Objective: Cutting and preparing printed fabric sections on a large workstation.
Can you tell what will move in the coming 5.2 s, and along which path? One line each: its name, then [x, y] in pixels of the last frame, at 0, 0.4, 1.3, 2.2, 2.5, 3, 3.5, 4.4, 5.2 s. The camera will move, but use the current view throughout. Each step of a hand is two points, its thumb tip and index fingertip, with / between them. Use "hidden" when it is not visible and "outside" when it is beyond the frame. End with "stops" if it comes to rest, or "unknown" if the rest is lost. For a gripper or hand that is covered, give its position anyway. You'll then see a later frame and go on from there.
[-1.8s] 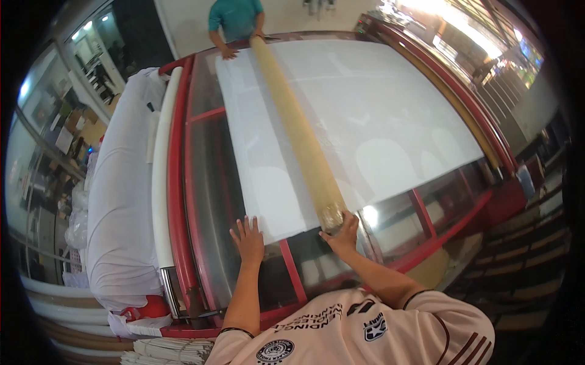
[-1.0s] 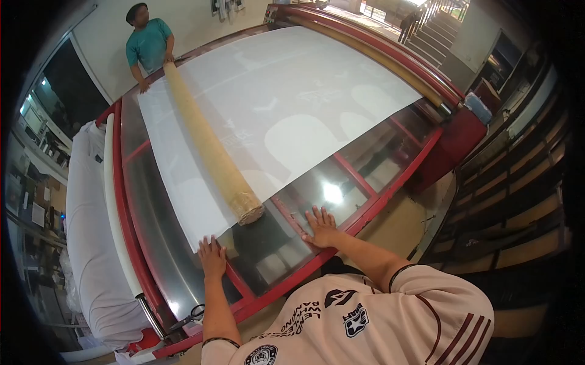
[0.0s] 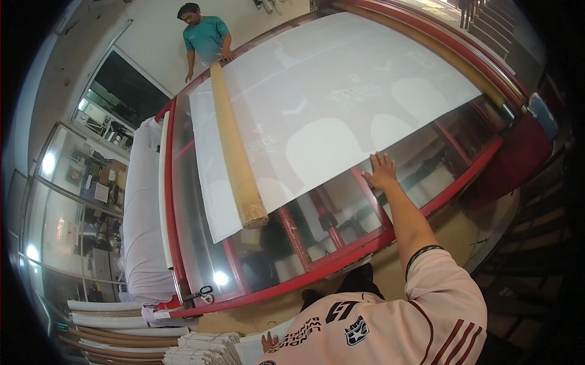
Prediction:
red jersey print paper sheet: hidden hidden [156, 205] [159, 203] [152, 200] [147, 204] [172, 167] [230, 130] [245, 133]
roll of printed transfer paper: [165, 192] [165, 192] [165, 200] [159, 183] [164, 206] stops
left hand: [270, 334]/[264, 330] [218, 296]/[211, 288] [175, 270]/[168, 269] [167, 259]/[166, 261] [176, 253]/[175, 250] [183, 239]/[180, 236] [212, 256]/[220, 253] [241, 222]/[249, 220] [250, 247]/[261, 243]
right hand: [364, 173]/[374, 154] [320, 186]/[316, 167] [255, 228]/[266, 210] [249, 233]/[256, 219] [199, 247]/[210, 238] [183, 226]/[186, 227] [265, 155]/[269, 155] [361, 167]/[366, 173] [378, 146]/[379, 149]

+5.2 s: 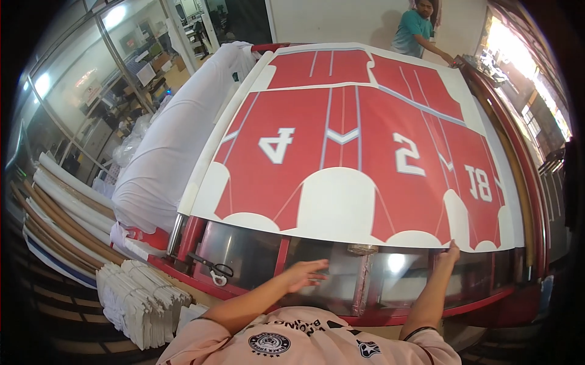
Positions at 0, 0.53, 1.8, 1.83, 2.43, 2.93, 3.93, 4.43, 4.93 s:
red jersey print paper sheet: [356, 137] [360, 143] [287, 145] [286, 144] [293, 148] [295, 149] [298, 134] [298, 131] [299, 126]
scissors with black and white handles: [212, 267] [212, 267] [214, 264] [216, 264] [214, 249] [209, 229] [228, 168] [238, 148] [248, 130]
left hand: [323, 264]/[327, 262] [244, 227]/[250, 228] [210, 219]/[218, 221] [210, 217]/[218, 220] [217, 218]/[220, 223] [219, 222]/[221, 227] [220, 227]/[221, 232] [218, 228]/[217, 234] [216, 230]/[217, 236]
right hand: [454, 238]/[452, 241] [474, 247]/[473, 250] [234, 284]/[233, 271] [234, 284]/[234, 271] [219, 259]/[218, 267] [209, 236]/[210, 245] [229, 166]/[233, 178] [238, 144]/[241, 154] [246, 126]/[250, 134]

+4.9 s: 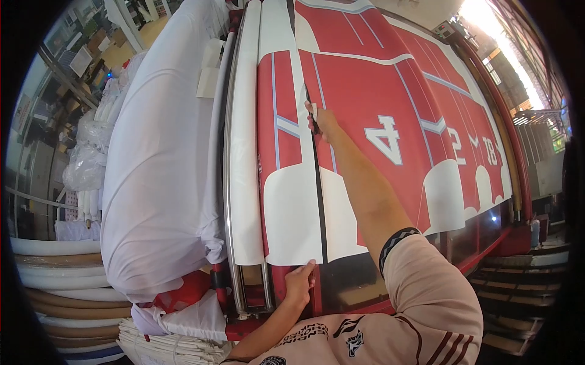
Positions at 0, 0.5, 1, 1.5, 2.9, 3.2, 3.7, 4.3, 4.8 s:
red jersey print paper sheet: [407, 114] [391, 105] [409, 109] [409, 109] [424, 106] [443, 110] [459, 103] [490, 116] [498, 124]
roll of printed transfer paper: [244, 132] [244, 132] [241, 124] [249, 136] [396, 238] stops
scissors with black and white handles: [311, 108] [305, 80] [333, 108] [378, 299] [380, 303] stops
left hand: [313, 261]/[315, 267] [314, 267]/[316, 274] [244, 276]/[250, 276] [220, 255]/[224, 251] [333, 297]/[318, 287] [352, 297]/[339, 283] [418, 288]/[404, 273] [458, 218]/[432, 203] [474, 304]/[457, 287]
right hand: [305, 102]/[308, 113] [298, 72]/[304, 81] [331, 119]/[337, 130] [370, 308]/[381, 302] [465, 194]/[464, 187] [489, 200]/[487, 191] [505, 204]/[503, 187] [554, 224]/[556, 225] [524, 268]/[525, 264]

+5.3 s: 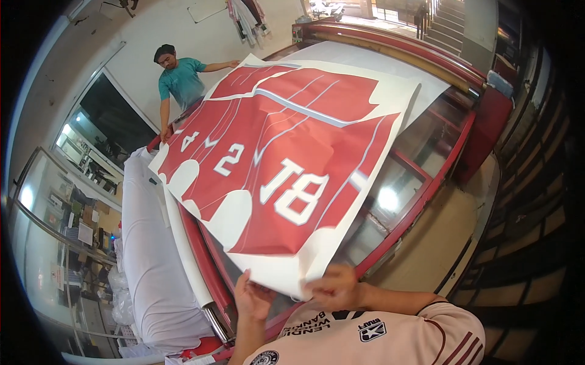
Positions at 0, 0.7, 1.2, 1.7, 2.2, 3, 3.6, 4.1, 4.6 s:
red jersey print paper sheet: [274, 146] [291, 152] [278, 158] [278, 160] [244, 189] [282, 147] stops
scissors with black and white handles: [297, 288] [297, 288] [297, 288] [297, 288] [302, 277] [280, 266] stops
white fabric from a large roll: [151, 260] [151, 260] [151, 260] [151, 260] [151, 260] [151, 260] [156, 274] [149, 277] [144, 197]
left hand: [243, 271]/[262, 268] [236, 283]/[238, 278] [253, 278]/[234, 268] [253, 277]/[248, 273] [260, 287]/[250, 277] [210, 298]/[203, 303] [180, 330]/[181, 323] [159, 347]/[161, 338] [131, 251]/[138, 229]
right hand: [316, 285]/[310, 283] [389, 173]/[389, 175] [377, 172]/[379, 170] [343, 234]/[341, 238] [301, 284]/[299, 269] [290, 268]/[279, 260] [281, 287]/[275, 277] [266, 303]/[266, 299] [335, 265]/[337, 267]

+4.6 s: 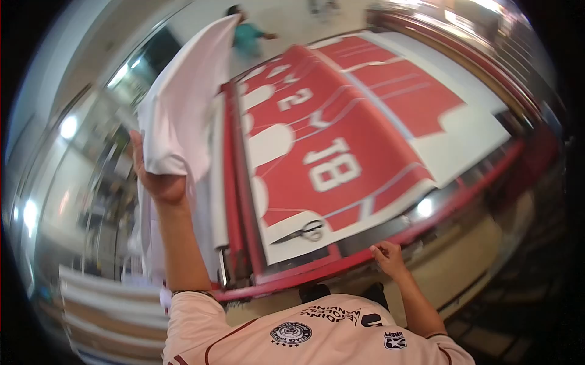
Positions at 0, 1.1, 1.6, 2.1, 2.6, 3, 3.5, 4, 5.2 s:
white fabric from a large roll: [183, 119] [348, 66] [405, 103] [408, 118] [406, 112] [404, 118] [405, 119] [403, 120] [403, 124]
left hand: [135, 141]/[152, 120] [452, 75]/[461, 73] [389, 165]/[382, 164] [366, 201]/[351, 205] [411, 153]/[401, 145] [365, 195]/[350, 192] [363, 219]/[348, 220] [360, 226]/[344, 225] [360, 240]/[345, 244]
right hand: [372, 248]/[373, 250] [480, 91]/[453, 78] [497, 119]/[495, 117] [495, 144]/[492, 143] [492, 150]/[490, 149] [493, 149]/[491, 150] [495, 146]/[492, 149] [493, 145]/[491, 150] [496, 149]/[497, 152]

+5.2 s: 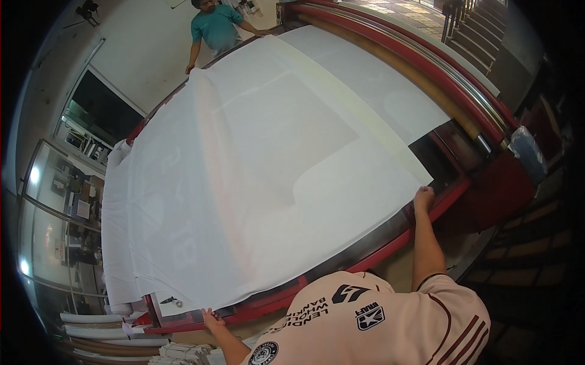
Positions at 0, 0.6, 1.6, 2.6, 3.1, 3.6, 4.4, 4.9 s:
white fabric from a large roll: [261, 173] [236, 191] [162, 245] [144, 242] [155, 246] [147, 249] [159, 242] [148, 250]
left hand: [207, 308]/[200, 307] [255, 282]/[238, 274] [203, 345]/[196, 342] [139, 302]/[138, 298] [157, 319]/[156, 315] [166, 313]/[163, 308] [132, 293]/[138, 294] [159, 305]/[162, 308]
right hand: [421, 186]/[422, 189] [392, 190]/[400, 184] [221, 281]/[218, 267] [224, 287]/[237, 276] [223, 287]/[233, 274] [209, 295]/[209, 285] [188, 316]/[187, 309] [186, 310]/[185, 304]

